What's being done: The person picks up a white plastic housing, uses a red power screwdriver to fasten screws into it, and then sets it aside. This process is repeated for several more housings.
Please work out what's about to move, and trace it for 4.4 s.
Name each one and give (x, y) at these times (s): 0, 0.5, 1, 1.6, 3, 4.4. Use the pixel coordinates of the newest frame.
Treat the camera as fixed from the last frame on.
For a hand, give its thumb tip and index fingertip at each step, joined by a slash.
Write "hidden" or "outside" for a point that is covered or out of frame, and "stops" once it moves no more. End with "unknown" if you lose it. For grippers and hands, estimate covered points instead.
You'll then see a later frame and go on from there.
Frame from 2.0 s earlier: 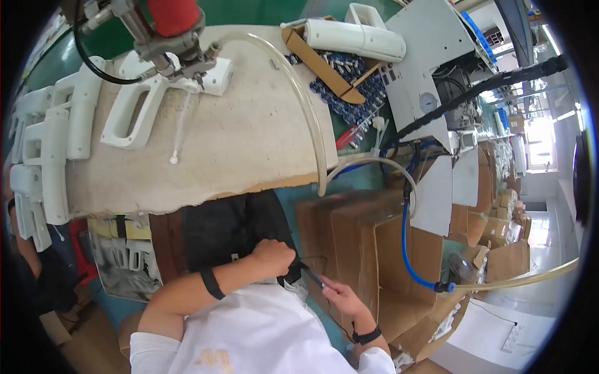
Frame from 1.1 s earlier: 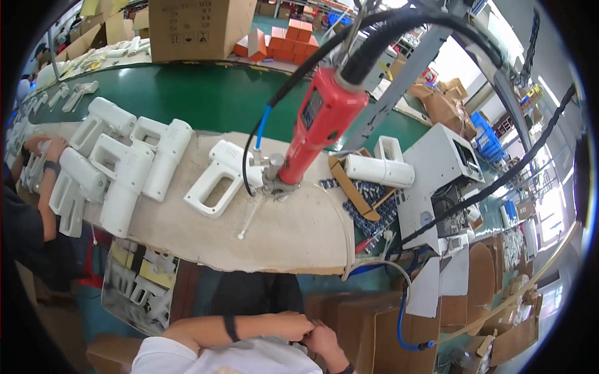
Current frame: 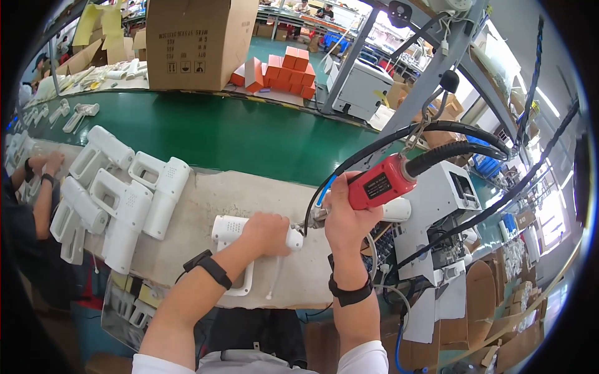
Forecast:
red power screwdriver: (376, 185) (343, 182) (377, 202) (369, 166) (328, 195) (304, 169)
white plastic housing: (245, 238) (244, 239) (244, 237) (268, 247) (274, 245) (272, 241)
left hand: (288, 252)/(278, 233) (288, 254)/(278, 234) (288, 252)/(277, 230) (267, 265)/(252, 233) (277, 252)/(262, 218) (264, 258)/(245, 220)
right hand: (336, 175)/(344, 175) (311, 177)/(318, 180) (333, 194)/(339, 195) (313, 165)/(321, 169) (290, 193)/(298, 194) (249, 172)/(260, 176)

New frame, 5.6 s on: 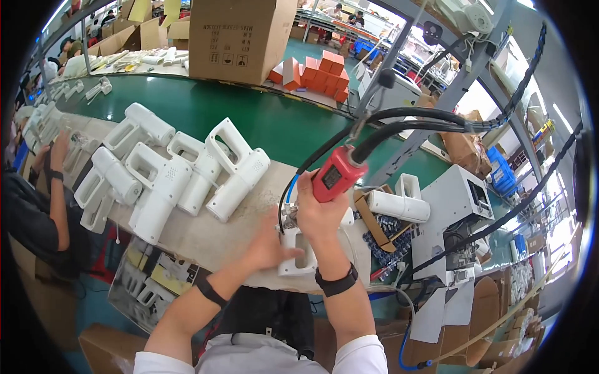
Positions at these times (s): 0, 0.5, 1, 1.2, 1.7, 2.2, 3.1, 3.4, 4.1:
red power screwdriver: (335, 176) (403, 214) (397, 215) (379, 203) (323, 208) (394, 144) (447, 208) (438, 210) (436, 205)
white plastic housing: (298, 238) (303, 211) (300, 210) (290, 208) (283, 203) (247, 281) hidden hidden hidden
white plastic housing: (237, 173) (237, 173) (237, 173) (237, 173) (237, 173) (237, 173) (237, 173) (236, 169) (267, 233)
left hand: (297, 252)/(282, 209) (290, 231)/(273, 194) (290, 232)/(275, 195) (291, 231)/(276, 194) (289, 227)/(278, 196) (221, 290)/(224, 254) (296, 294)/(296, 276) (229, 220)/(224, 191) (300, 256)/(300, 233)
right hand: (305, 173)/(311, 178) (359, 207)/(365, 207) (345, 204)/(357, 203) (325, 202)/(337, 198) (281, 209)/(290, 210) (380, 169)/(398, 156) (410, 207)/(411, 209) (394, 207)/(399, 206) (398, 196)/(405, 195)

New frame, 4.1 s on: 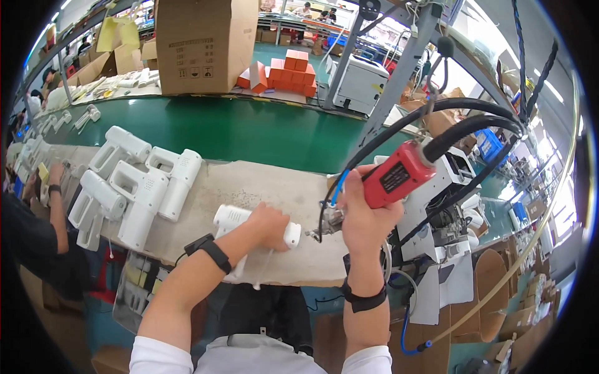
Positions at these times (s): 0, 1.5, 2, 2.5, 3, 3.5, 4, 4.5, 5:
red power screwdriver: (395, 176) (334, 177) (315, 135) (286, 145) (322, 154) (332, 135) (268, 129) (288, 126) (259, 156)
white plastic housing: (245, 232) (250, 238) (262, 234) (264, 235) (268, 227) (265, 226) (263, 227) (266, 223) (260, 230)
left hand: (281, 251)/(278, 229) (273, 244)/(266, 210) (263, 250)/(252, 221) (268, 251)/(251, 227) (272, 240)/(258, 214) (255, 237)/(244, 214) (257, 236)/(241, 213) (258, 232)/(238, 207) (260, 238)/(243, 210)
right hand: (351, 172)/(359, 171) (304, 177)/(310, 180) (275, 139)/(285, 144) (258, 148)/(265, 158) (280, 159)/(287, 164) (275, 140)/(280, 145) (235, 135)/(241, 143) (236, 136)/(244, 142) (229, 162)/(235, 168)

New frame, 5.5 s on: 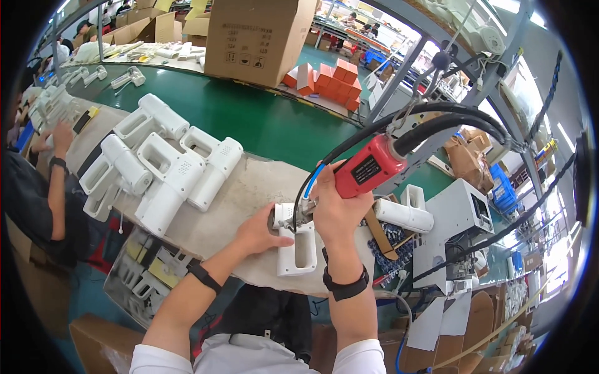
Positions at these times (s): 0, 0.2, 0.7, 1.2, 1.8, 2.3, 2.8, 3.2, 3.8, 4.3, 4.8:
red power screwdriver: (367, 168) (344, 177) (405, 189) (364, 190) (356, 182) (433, 180) (412, 157) (420, 182) (442, 207) (454, 209) (414, 192)
white plastic housing: (299, 229) (297, 233) (300, 198) (296, 199) (285, 196) (285, 214) (358, 361) hidden hidden hidden hidden
white plastic housing: hidden hidden (241, 184) (241, 184) (241, 184) (241, 184) (241, 184) (241, 184) (268, 188) (295, 228) (274, 228)
left hand: (291, 243)/(273, 204) (295, 245)/(277, 206) (290, 217)/(272, 183) (292, 217)/(273, 186) (289, 216)/(275, 187) (272, 226)/(261, 192) (338, 352)/(356, 342) (330, 330)/(338, 322) (257, 244)/(261, 216) (300, 264)/(317, 247) (315, 252)/(308, 229)
right hand: (324, 164)/(326, 170) (311, 174)/(313, 183) (363, 179)/(368, 182) (335, 186)/(340, 189) (310, 182)/(314, 187) (392, 172)/(393, 177) (395, 189)/(411, 182) (398, 193)/(401, 192) (404, 198)/(404, 200) (416, 198)/(423, 198) (383, 182)/(385, 187)

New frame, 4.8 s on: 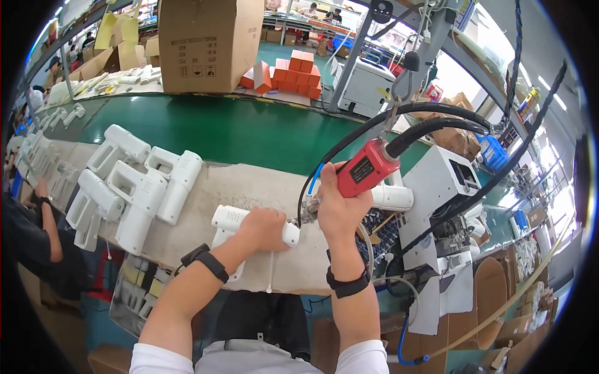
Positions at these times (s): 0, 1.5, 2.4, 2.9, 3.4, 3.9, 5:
red power screwdriver: (365, 169) (355, 165) (325, 140) (295, 165) (280, 134) (262, 141) (310, 147)
white plastic housing: (243, 231) (254, 234) (264, 234) (264, 236) (268, 233) stops
left hand: (287, 249)/(276, 226) (244, 252)/(241, 216) (267, 247)/(252, 217) (268, 240)/(257, 206) (258, 241)/(246, 218) (261, 242)/(249, 222) (263, 245)/(243, 207)
right hand: (326, 165)/(331, 170) (311, 160)/(319, 161) (271, 144)/(279, 150) (264, 169)/(272, 175) (242, 139)/(250, 143) (234, 147)/(241, 154) (253, 153)/(260, 158)

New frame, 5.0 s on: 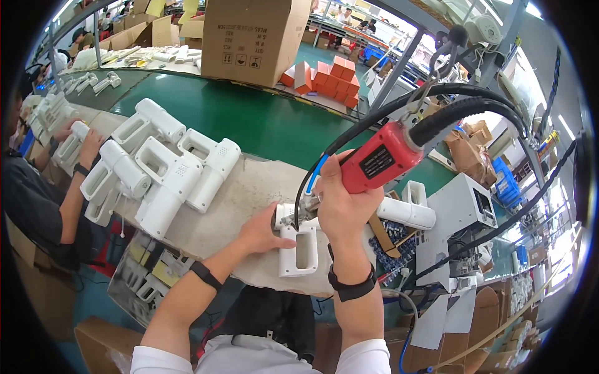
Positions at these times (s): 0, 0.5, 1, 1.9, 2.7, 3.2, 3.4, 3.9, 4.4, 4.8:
red power screwdriver: (378, 161) (337, 173) (397, 187) (356, 182) (417, 150) (414, 173) (450, 199) (447, 199) (422, 197) (393, 188)
white plastic housing: (299, 231) (301, 237) (302, 200) (286, 199) (305, 313) hidden hidden hidden hidden hidden
white plastic housing: hidden hidden hidden (304, 225) (304, 225) (304, 225) (304, 225) (308, 234) (291, 235) (291, 234)
left hand: (292, 245)/(276, 204) (299, 249)/(281, 207) (294, 220)/(277, 187) (292, 219)/(276, 188) (277, 316)/(295, 287) (339, 336)/(352, 321) (279, 263)/(284, 237) (304, 268)/(319, 238) (315, 255)/(313, 230) (317, 254)/(312, 232)
right hand: (323, 157)/(327, 163) (307, 169)/(311, 177) (357, 180)/(363, 184) (307, 183)/(313, 187) (404, 171)/(420, 160) (386, 188)/(393, 186) (409, 195)/(412, 199) (404, 190)/(410, 191) (390, 187)/(394, 189) (365, 182)/(367, 187)

